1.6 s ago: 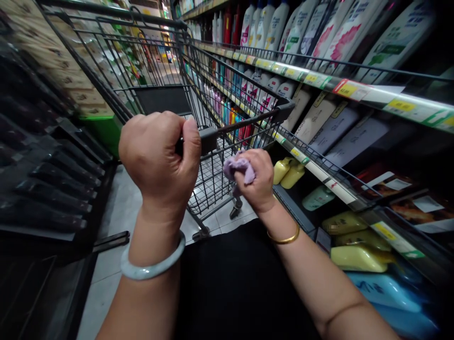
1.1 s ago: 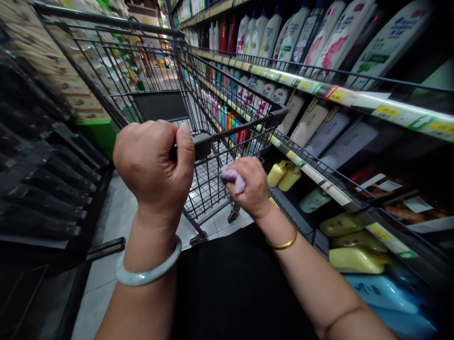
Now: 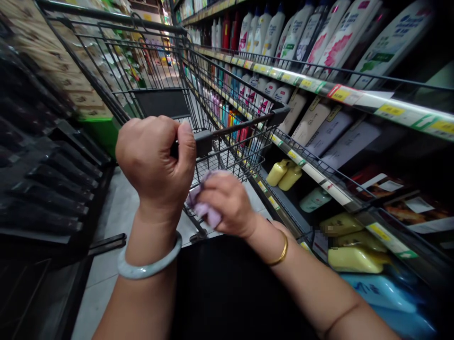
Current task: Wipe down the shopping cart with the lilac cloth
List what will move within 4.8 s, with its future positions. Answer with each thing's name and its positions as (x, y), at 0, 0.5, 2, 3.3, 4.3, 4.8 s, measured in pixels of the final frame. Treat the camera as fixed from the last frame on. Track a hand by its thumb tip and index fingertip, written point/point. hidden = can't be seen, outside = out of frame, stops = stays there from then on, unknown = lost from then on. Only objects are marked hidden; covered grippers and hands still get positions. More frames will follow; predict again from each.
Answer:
lilac cloth: (204, 206) (209, 202) (224, 185) (217, 196) (245, 169) (244, 164)
right hand: (198, 210)/(196, 199) (203, 202)/(199, 195) (223, 184)/(220, 180) (210, 195)/(208, 193) (248, 164)/(245, 162) (244, 163)/(242, 159)

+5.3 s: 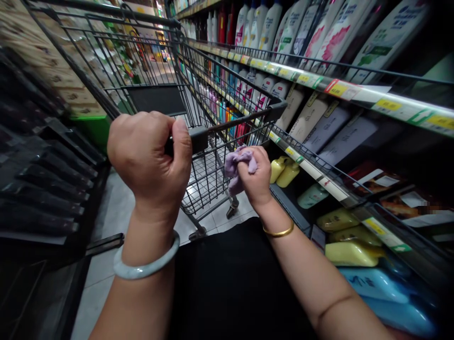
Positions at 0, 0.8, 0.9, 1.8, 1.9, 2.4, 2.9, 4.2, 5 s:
lilac cloth: (239, 166) (208, 205) (197, 217) (236, 176) (227, 185) (237, 175) (236, 166) (250, 151) (237, 124)
black wire shopping cart: (183, 109) (184, 110) (184, 110) (182, 110) (181, 109) (168, 113) (154, 105) (163, 114) (156, 111)
left hand: (185, 125)/(185, 145) (180, 124)/(179, 142) (179, 123)/(179, 142) (187, 123)/(186, 141) (196, 125)/(194, 139) (203, 128)/(215, 126) (189, 123)/(202, 133) (193, 142)/(192, 130) (209, 152)/(208, 127)
right hand: (242, 162)/(239, 158) (201, 202)/(197, 198) (190, 217)/(187, 212) (234, 174)/(229, 170) (226, 181)/(220, 177) (234, 175)/(231, 171) (232, 168)/(230, 160) (244, 153)/(249, 142) (231, 114)/(229, 105)

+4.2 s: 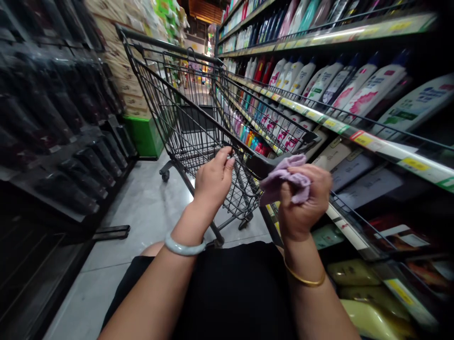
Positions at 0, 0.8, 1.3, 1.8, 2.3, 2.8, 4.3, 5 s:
lilac cloth: (285, 179) (280, 157) (270, 185) (250, 191) (266, 196) (259, 195) (273, 192) (261, 182)
black wire shopping cart: (214, 134) (207, 130) (206, 131) (208, 133) (208, 132) (209, 130) (168, 135) (178, 135)
left hand: (231, 160)/(230, 149) (240, 171)/(243, 149) (221, 164)/(224, 151) (217, 166)/(215, 158) (223, 164)/(223, 165) (218, 164)/(218, 169) (223, 177)/(224, 180) (226, 183)/(227, 180)
right hand: (280, 180)/(285, 172) (278, 149)/(276, 141) (261, 183)/(258, 178) (249, 194)/(243, 184) (262, 192)/(261, 188) (261, 187)/(259, 184) (278, 186)/(278, 184) (254, 178)/(253, 175)

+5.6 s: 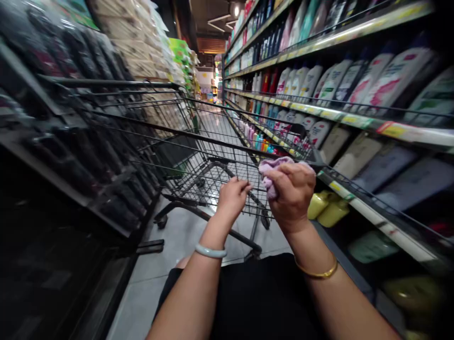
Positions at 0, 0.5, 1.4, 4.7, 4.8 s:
lilac cloth: (273, 174) (298, 173) (287, 175) (271, 174) (267, 173)
black wire shopping cart: (195, 153) (202, 152) (211, 151) stops
left hand: (250, 185)/(251, 188) (260, 185)/(260, 188) (259, 182)/(263, 173) (218, 170)/(212, 160) (219, 170)/(213, 161)
right hand: (272, 175)/(266, 169) (292, 173)/(286, 166) (291, 179)/(285, 174) (272, 179)/(268, 171) (270, 177)/(266, 169)

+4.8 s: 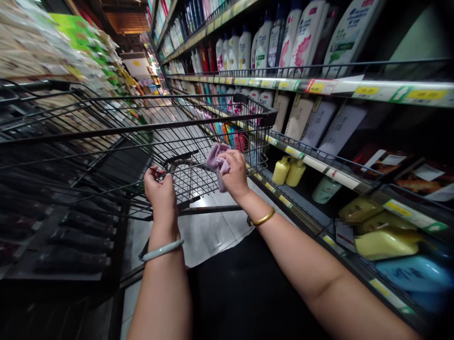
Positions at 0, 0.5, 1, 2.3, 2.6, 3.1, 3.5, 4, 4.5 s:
lilac cloth: (219, 161) (219, 152) (194, 123) (201, 134) (217, 132) (153, 161) (175, 164) (129, 190) (147, 192)
black wire shopping cart: (149, 153) (147, 155) (133, 163) (141, 164) (136, 174) (123, 191) (117, 210) (113, 219) (47, 258)
left hand: (169, 174)/(157, 167) (170, 177)/(158, 167) (177, 178)/(160, 165) (9, 137)/(18, 137) (33, 151)/(45, 176) (33, 161)/(44, 188) (36, 173)/(51, 195) outside/(47, 204) outside/(22, 228)
right hand: (223, 164)/(216, 158) (221, 160)/(213, 150) (195, 124)/(194, 122) (190, 113)/(196, 118) (206, 111)/(208, 116) (123, 140)/(127, 133) (121, 141)/(133, 134) (36, 160)/(74, 156) (75, 158)/(93, 156)

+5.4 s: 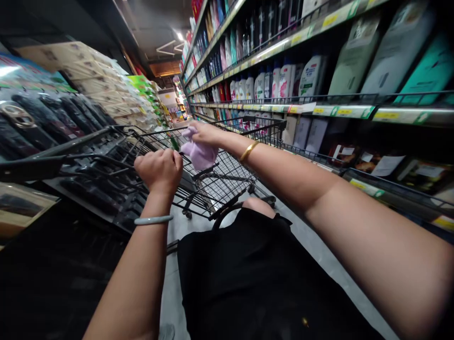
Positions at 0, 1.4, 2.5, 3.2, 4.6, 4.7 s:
lilac cloth: (199, 151) hidden (188, 149) (228, 152) (229, 159) (225, 162)
black wire shopping cart: (192, 170) (192, 166) (188, 158) (200, 160) (205, 165) (204, 167)
left hand: (175, 152)/(173, 162) (173, 150)/(172, 160) (169, 152)/(168, 164) (169, 151)/(169, 164) (166, 157)/(164, 170) (164, 157)/(163, 171)

